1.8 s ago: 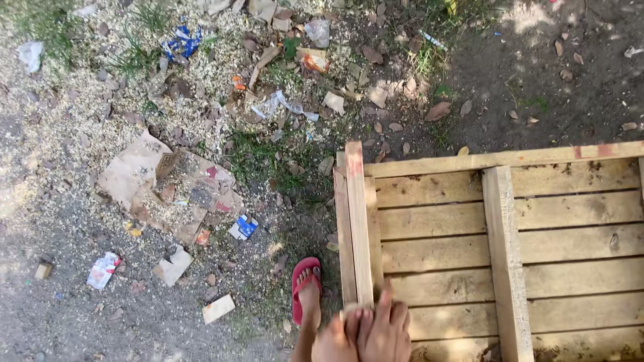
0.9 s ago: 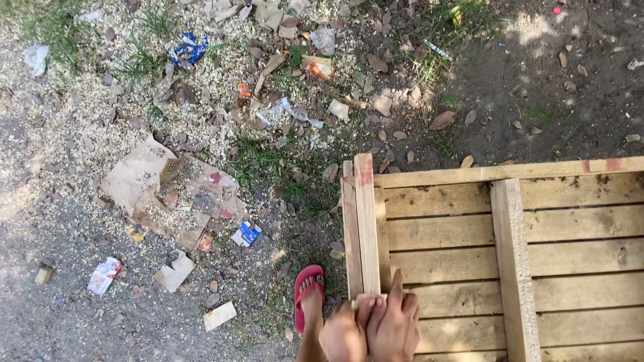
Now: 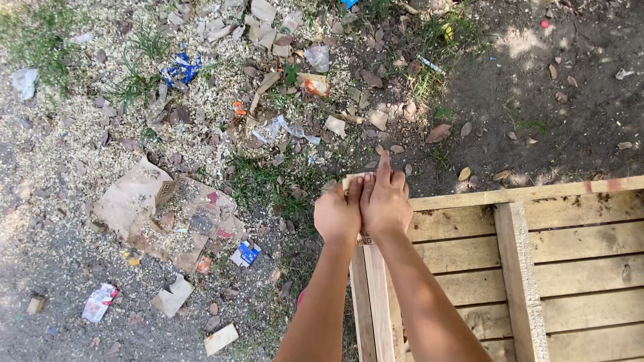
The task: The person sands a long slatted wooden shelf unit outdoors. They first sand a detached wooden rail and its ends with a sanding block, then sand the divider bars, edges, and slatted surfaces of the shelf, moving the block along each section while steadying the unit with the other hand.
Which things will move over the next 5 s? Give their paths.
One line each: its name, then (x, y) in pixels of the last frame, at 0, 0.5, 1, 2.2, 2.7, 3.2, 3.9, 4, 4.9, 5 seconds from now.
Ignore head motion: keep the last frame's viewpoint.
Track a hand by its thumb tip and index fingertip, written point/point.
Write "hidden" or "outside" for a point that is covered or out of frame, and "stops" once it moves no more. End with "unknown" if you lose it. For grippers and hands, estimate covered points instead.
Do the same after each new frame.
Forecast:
folded reddish sandpaper: (356, 184) (361, 217) (364, 262) (355, 220) (352, 230) (333, 281) (379, 277) (369, 245) (373, 193) (367, 169)
tapered wooden rail: (375, 277) (375, 277) (375, 277) (375, 277) (375, 277) (375, 277) (373, 282) (375, 277) (374, 257) (377, 255)
left hand: (358, 183)/(346, 201) (365, 216)/(360, 223) (369, 250)/(365, 253) (353, 215)/(347, 227) (342, 220)/(327, 241) (322, 253)/(322, 272) (327, 243)/(328, 235) (330, 244)/(330, 238) (355, 247)/(350, 233) (360, 246)/(354, 230)
right hand: (370, 184)/(390, 158) (375, 213)/(391, 183) (378, 248)/(391, 222) (368, 211)/(393, 182) (352, 246)/(373, 214) (321, 343)/(364, 247) (374, 278)/(367, 250) (367, 253)/(359, 234) (363, 204)/(353, 200) (364, 181)/(353, 196)

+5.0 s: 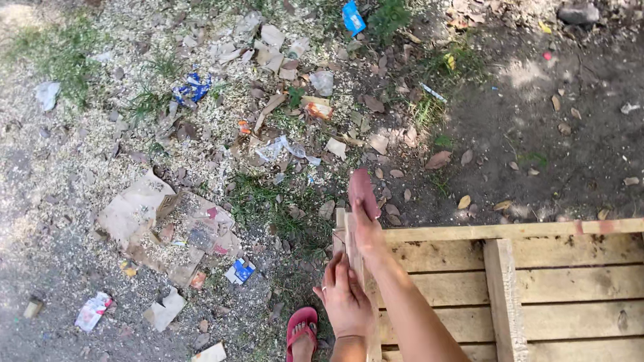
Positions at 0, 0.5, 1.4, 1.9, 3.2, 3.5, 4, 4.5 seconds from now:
folded reddish sandpaper: (362, 195) (379, 190) (376, 215) (374, 273) (430, 291) outside outside outside
tapered wooden rail: (362, 287) (359, 267) (359, 291) (356, 312) outside hidden hidden hidden
left hand: (350, 273)/(346, 256) (360, 265)/(356, 246) (350, 261)/(348, 245) (340, 257)/(340, 242) (380, 205)/(353, 193) outside outside outside
right hand: (358, 208)/(348, 221) (376, 198)/(364, 204) (363, 232)/(358, 232) (364, 310)/(365, 268) (455, 299)/(433, 266) outside outside outside

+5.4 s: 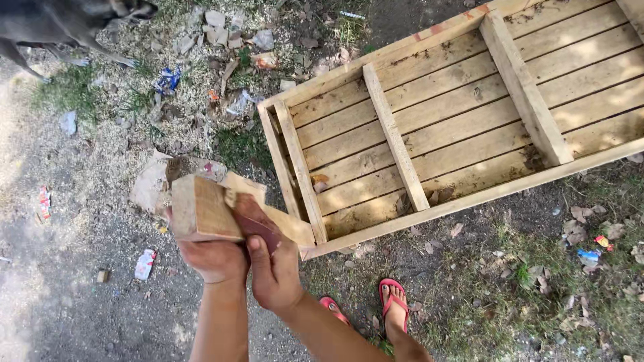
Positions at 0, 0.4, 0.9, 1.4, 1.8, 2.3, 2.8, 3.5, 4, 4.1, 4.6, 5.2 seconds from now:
folded reddish sandpaper: (262, 216) (269, 203) (250, 132) (162, 145) (290, 178) (303, 199) (316, 209) (314, 213) (299, 208) (302, 219) (284, 242) (262, 218)
tapered wooden rail: (209, 209) (227, 202) (259, 181) (275, 185) (362, 160) (320, 162) (336, 171) (339, 165) (275, 145) (271, 153) (239, 159) (234, 151)
left hand: (189, 217)/(168, 193) (179, 209)/(209, 176) (221, 160)/(238, 146) (167, 161)/(154, 116) (309, 192)/(287, 155) (317, 204)/(302, 179) (327, 228)/(322, 204) (321, 225)/(317, 206) (299, 201)/(309, 188) (300, 210)/(313, 203) (279, 229)/(290, 230) (259, 217)/(268, 209)
right hand: (257, 243)/(244, 217) (272, 213)/(261, 195) (253, 126)/(245, 112) (298, 67)/(284, 86) (391, 138)/(370, 127) (324, 133)/(310, 135) (363, 151)/(333, 144) (357, 147)/(333, 138) (285, 121)/(271, 106) (263, 171)/(266, 133) (234, 196)/(245, 157) (235, 186)/(247, 152)

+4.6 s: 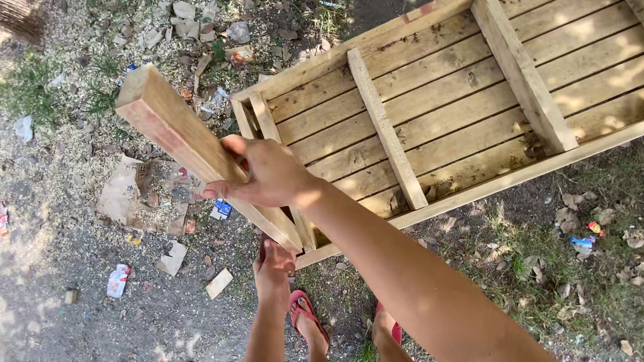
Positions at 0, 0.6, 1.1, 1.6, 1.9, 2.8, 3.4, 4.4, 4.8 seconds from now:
folded reddish sandpaper: (268, 247) (241, 223) (272, 253) (266, 254) (265, 246) (290, 222) (299, 238) (300, 245) (292, 246)
tapered wooden rail: (206, 156) (200, 147) (278, 94) (278, 89) (323, 154) (379, 157) (352, 266) (316, 263) (313, 263)
left hand: (261, 234)/(273, 234) (236, 222)/(247, 213) (264, 253)/(281, 252) (259, 255)/(280, 259) (257, 247)/(278, 248) (286, 229)/(305, 229) (301, 249)/(302, 224) (298, 239)/(323, 242) (290, 252)/(311, 243)
right hand: (200, 201)/(214, 154) (202, 189)/(216, 149) (276, 186)/(273, 165) (285, 150)/(286, 138) (303, 188)/(298, 157) (317, 222)/(320, 207) (338, 183)/(313, 166) (307, 196)/(279, 189) (292, 198)/(270, 188)

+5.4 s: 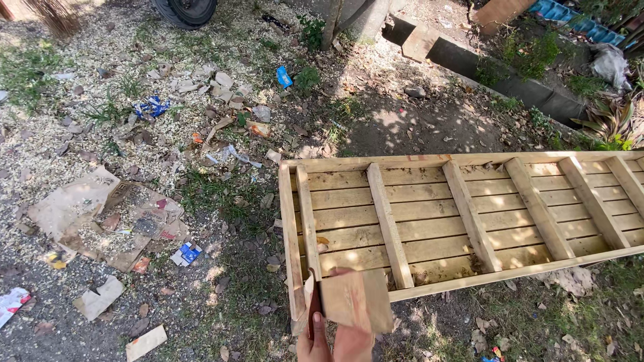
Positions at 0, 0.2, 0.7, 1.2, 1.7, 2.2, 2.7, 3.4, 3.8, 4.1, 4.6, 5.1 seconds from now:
folded reddish sandpaper: (312, 300) (303, 286) (299, 307) (302, 281) (291, 259) (288, 236) (292, 295) (334, 255) (300, 207) (324, 309) (295, 339) (284, 358)
tapered wooden rail: (354, 300) (326, 214) (283, 186) (303, 182) (312, 182) (345, 214) (359, 267) hidden hidden hidden outside outside
left hand: (316, 299)/(317, 286) (310, 276)/(311, 264) (302, 330)/(297, 310) (311, 296)/(311, 275) (297, 277)/(301, 253) (291, 262)/(296, 232) (292, 293)/(295, 288) (265, 259)/(264, 256) (248, 226)/(250, 226) (244, 215)/(246, 217) (270, 218)/(274, 219) (295, 241)/(309, 245)
right hand: (356, 284)/(345, 265) (358, 218)/(349, 214) (342, 197)/(340, 212) (363, 219)/(352, 222) (354, 259)/(365, 241) (360, 258)/(353, 258) (348, 279)/(339, 282) (326, 259)/(343, 250) (287, 209)/(301, 193) (324, 291)/(336, 290) (279, 326)/(305, 326) (278, 343)/(294, 346)

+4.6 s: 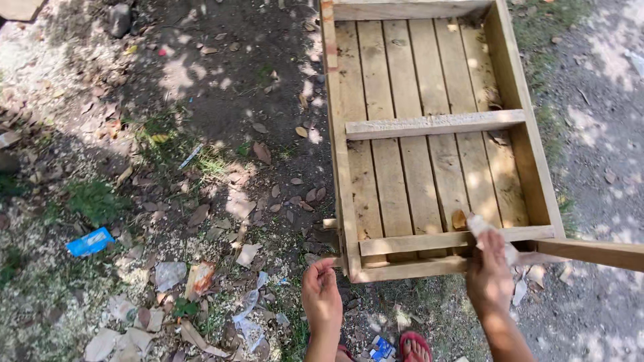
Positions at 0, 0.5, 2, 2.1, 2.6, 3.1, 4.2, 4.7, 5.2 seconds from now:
folded reddish sandpaper: (490, 239) (499, 250) (336, 353) (341, 361) (417, 326) (340, 322) (366, 313) (449, 307) (468, 303)
left hand: (331, 267)/(330, 261) (362, 233)/(365, 215) (364, 291)/(375, 278) (364, 293)/(380, 277) (353, 288)/(370, 272) (353, 287)/(371, 272) (351, 289)/(372, 273) (349, 286)/(370, 270) (342, 285)/(364, 267)
right hand: (471, 256)/(474, 227) (483, 256)/(482, 237) (323, 354)/(346, 356) (326, 345)/(346, 346) (423, 299)/(446, 331) (345, 313)/(367, 332) (389, 320)/(414, 338) (475, 312)/(498, 334) (507, 310)/(521, 323)

